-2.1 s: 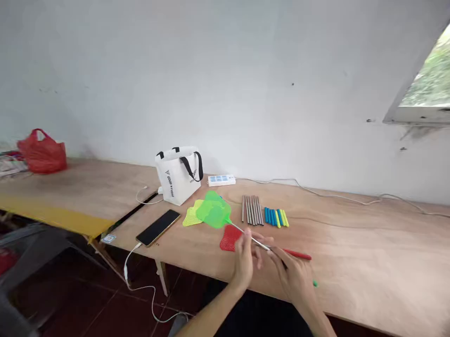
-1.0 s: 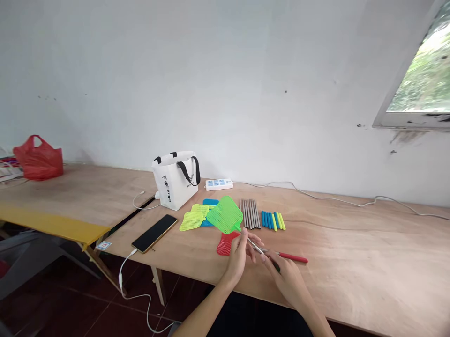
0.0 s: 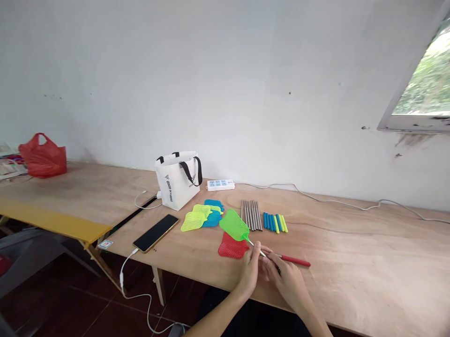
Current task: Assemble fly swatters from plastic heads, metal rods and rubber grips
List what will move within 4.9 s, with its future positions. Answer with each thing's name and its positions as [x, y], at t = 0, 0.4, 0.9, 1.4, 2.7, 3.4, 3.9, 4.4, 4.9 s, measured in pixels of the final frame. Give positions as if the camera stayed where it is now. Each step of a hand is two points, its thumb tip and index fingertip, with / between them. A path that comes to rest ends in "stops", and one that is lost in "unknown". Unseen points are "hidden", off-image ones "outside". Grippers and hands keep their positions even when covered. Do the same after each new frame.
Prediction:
left hand: [258, 241]/[271, 253] [261, 242]/[268, 254] [257, 240]/[268, 253] [243, 235]/[250, 248] [256, 241]/[263, 253] [265, 249]/[271, 259] stops
right hand: [266, 258]/[262, 264] [267, 261]/[263, 259] [265, 261]/[263, 259] [272, 261]/[269, 260] [279, 261]/[276, 263] [271, 261]/[270, 267] [269, 260]/[269, 264] stops

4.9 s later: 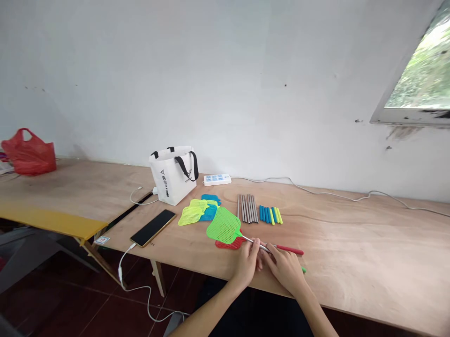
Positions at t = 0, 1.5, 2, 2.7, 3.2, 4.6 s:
green telescopic fly swatter: [252, 242] [253, 241] [252, 241] [252, 240] [237, 228] [220, 227]
left hand: [260, 239]/[264, 249] [262, 241]/[264, 249] [262, 241]/[264, 249] [258, 238]/[265, 250] [226, 216]/[235, 229] [172, 205]/[186, 206]
right hand: [265, 251]/[264, 253] [266, 251]/[264, 252] [266, 251]/[264, 253] [264, 250]/[264, 257] [278, 248]/[281, 258] [287, 249]/[297, 261]

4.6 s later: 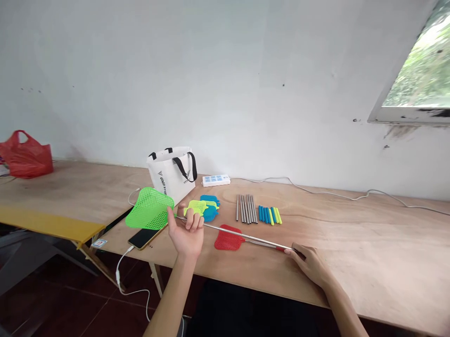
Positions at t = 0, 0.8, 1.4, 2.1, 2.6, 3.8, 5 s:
green telescopic fly swatter: [219, 228] [214, 231] [216, 231] [214, 230] [214, 230] [233, 227] [232, 227]
left hand: [170, 207]/[185, 208] [157, 212]/[178, 215] [174, 209]/[190, 217] [169, 207]/[183, 217] [177, 206]/[186, 218] [222, 212]/[236, 215] [218, 210]/[233, 216]
right hand: [287, 250]/[297, 261] [282, 250]/[284, 259] [282, 248]/[288, 261] [283, 250]/[288, 260] [283, 250]/[288, 259] [287, 249]/[292, 260] [274, 250]/[276, 259]

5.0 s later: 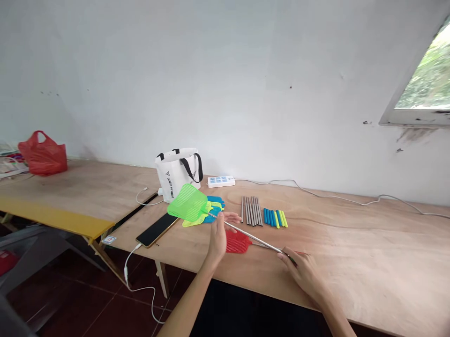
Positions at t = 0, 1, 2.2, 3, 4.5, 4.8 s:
green telescopic fly swatter: [236, 228] [252, 244] [257, 247] [253, 250] [258, 247] [258, 247]
red telescopic fly swatter: [263, 246] [263, 246] [263, 246] [269, 252] [277, 242] [268, 247]
left hand: [223, 211]/[238, 218] [259, 238]/[267, 256] [260, 238]/[267, 269] [270, 254]/[270, 261] [264, 241]/[268, 237] [262, 236]/[270, 245]
right hand: [278, 253]/[281, 262] [267, 255]/[265, 262] [273, 251]/[266, 245] [274, 252]/[273, 255] [281, 245]/[279, 250] [270, 252]/[263, 251]

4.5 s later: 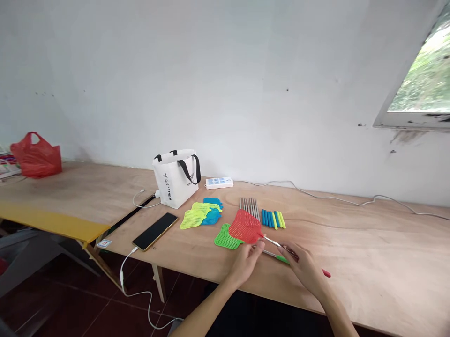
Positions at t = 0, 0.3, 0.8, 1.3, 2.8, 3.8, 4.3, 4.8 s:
red telescopic fly swatter: [276, 243] [267, 249] [249, 232] [245, 232] [235, 231] [248, 235] [246, 229] [249, 230]
left hand: [263, 243]/[267, 239] [260, 237]/[268, 246] [215, 210]/[220, 222] [206, 207]/[217, 216] [200, 210]/[212, 222] [211, 213]/[218, 226] [189, 204]/[195, 215] [188, 202]/[196, 204]
right hand: [280, 247]/[278, 252] [268, 254]/[262, 253] [284, 247]/[282, 255] [282, 250]/[279, 256] [280, 252]/[279, 262] [286, 251]/[286, 262] [315, 254]/[313, 259] [313, 251]/[310, 256]

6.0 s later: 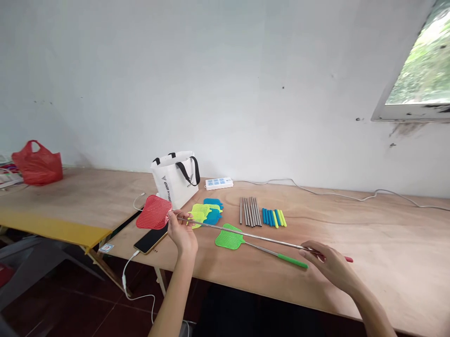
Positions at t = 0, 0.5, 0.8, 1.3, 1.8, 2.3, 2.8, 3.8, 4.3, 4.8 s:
red telescopic fly swatter: [243, 234] [251, 237] [257, 238] [251, 237] [258, 238] [294, 252] [293, 255] [251, 238] [245, 236] [238, 233]
left hand: [170, 209]/[180, 212] [177, 211]/[189, 215] [185, 212]/[197, 218] [173, 208]/[181, 213] [179, 207]/[188, 210] [212, 213]/[219, 216] [212, 213]/[220, 218] [192, 212]/[201, 225] [193, 211]/[202, 219] [190, 210]/[200, 219]
right hand: [300, 250]/[301, 255] [294, 250]/[292, 256] [299, 249]/[298, 255] [292, 249]/[291, 256] [297, 250]/[299, 262] [285, 251]/[279, 251] [282, 252]/[281, 261] [290, 250]/[296, 265] [289, 251]/[295, 264] [293, 250]/[300, 267]

